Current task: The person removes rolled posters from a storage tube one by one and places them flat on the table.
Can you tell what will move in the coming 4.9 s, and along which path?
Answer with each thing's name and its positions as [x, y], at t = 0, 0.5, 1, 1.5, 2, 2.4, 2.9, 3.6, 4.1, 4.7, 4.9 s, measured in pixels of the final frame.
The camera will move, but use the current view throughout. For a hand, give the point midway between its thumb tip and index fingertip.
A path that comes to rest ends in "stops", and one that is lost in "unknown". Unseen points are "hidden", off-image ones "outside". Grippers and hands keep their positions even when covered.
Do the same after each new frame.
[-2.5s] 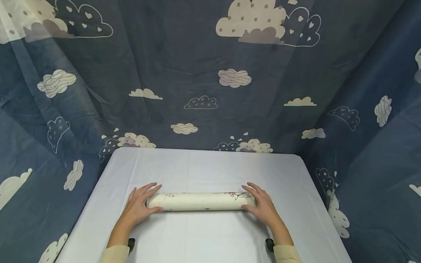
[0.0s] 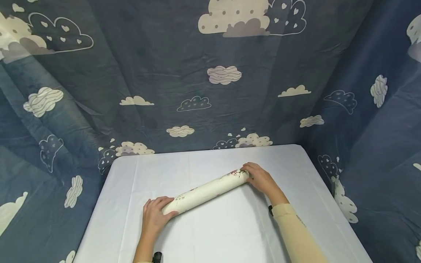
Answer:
right hand: [249, 175] [248, 173] [245, 173] [234, 176] [227, 179] [223, 180] [215, 185] [200, 194] [192, 200] [188, 203] [188, 203]

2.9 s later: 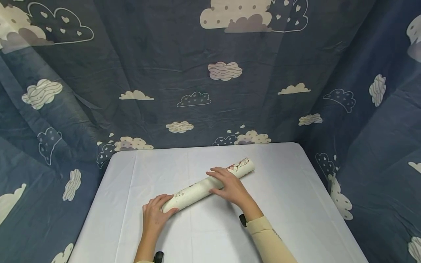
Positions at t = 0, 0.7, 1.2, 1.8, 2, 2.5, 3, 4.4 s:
cream floral storage tube: [209, 186] [209, 186] [209, 185] [210, 185] [209, 184] [209, 184] hidden [217, 179]
left hand: [182, 201] [182, 201] [182, 201] [182, 201] [181, 201] [166, 198] [168, 201] [169, 202]
right hand: [214, 181] [199, 190] [191, 196] [187, 198] stops

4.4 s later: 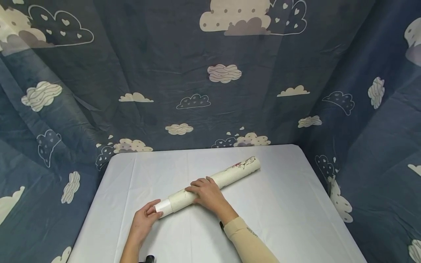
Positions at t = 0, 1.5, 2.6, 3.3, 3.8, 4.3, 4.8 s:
cream floral storage tube: [216, 181] [228, 178] [237, 173] [242, 172] [246, 171] [248, 170] [250, 170]
white rolled poster: [164, 208] [168, 206] [175, 203] [177, 202] stops
left hand: [168, 205] [166, 206] [167, 206] [166, 206] [165, 207] [162, 208] [160, 209]
right hand: [195, 194] [207, 190] [217, 186] [223, 184] [226, 183] [228, 183] [230, 182]

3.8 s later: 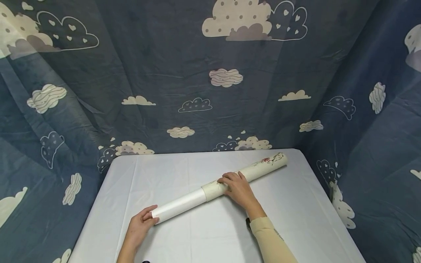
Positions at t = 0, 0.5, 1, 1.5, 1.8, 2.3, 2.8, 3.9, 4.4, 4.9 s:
cream floral storage tube: [247, 175] [249, 174] [251, 174] [252, 174] [253, 174] [256, 172] [258, 172] [261, 171] stops
left hand: [165, 210] [163, 211] [161, 211] [160, 212] [159, 213] [154, 213] [152, 214] [142, 215] [138, 217] [134, 219]
right hand: [227, 186] [229, 186] [231, 185] [233, 184] [233, 184] [237, 183] [239, 182] [241, 181] stops

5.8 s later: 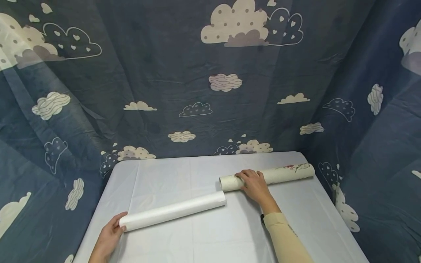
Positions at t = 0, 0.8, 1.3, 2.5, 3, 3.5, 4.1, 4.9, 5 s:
cream floral storage tube: [267, 177] [267, 191] [265, 193] [264, 193] [264, 192] [262, 191] [260, 189] [246, 181] [242, 180]
white rolled poster: [174, 210] [179, 213] [182, 214] stops
left hand: [134, 217] [141, 204] [144, 200] stops
right hand: [244, 181] [239, 179] [237, 178] [292, 195] [303, 200] [304, 204] [301, 201] [286, 189] [283, 187]

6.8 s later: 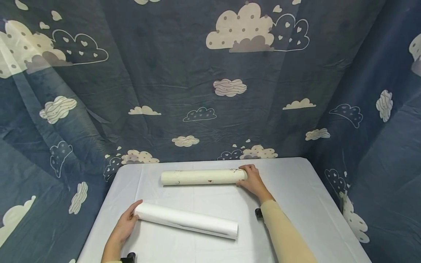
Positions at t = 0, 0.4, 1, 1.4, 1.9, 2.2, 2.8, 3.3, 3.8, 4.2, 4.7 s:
white rolled poster: [186, 221] [187, 221] [190, 216] [196, 212] [202, 210] [201, 210] [202, 210] [201, 213] [204, 218] [204, 222] [205, 227]
left hand: [148, 206] [148, 207] [154, 207] [160, 208] [167, 207] [183, 205] [194, 209] [196, 215] [202, 225] [206, 229] [211, 232]
right hand: [244, 174] [241, 173] [249, 168] [249, 178] [230, 202] [230, 203] [229, 204] [229, 201] [228, 198] [227, 196] [225, 195]

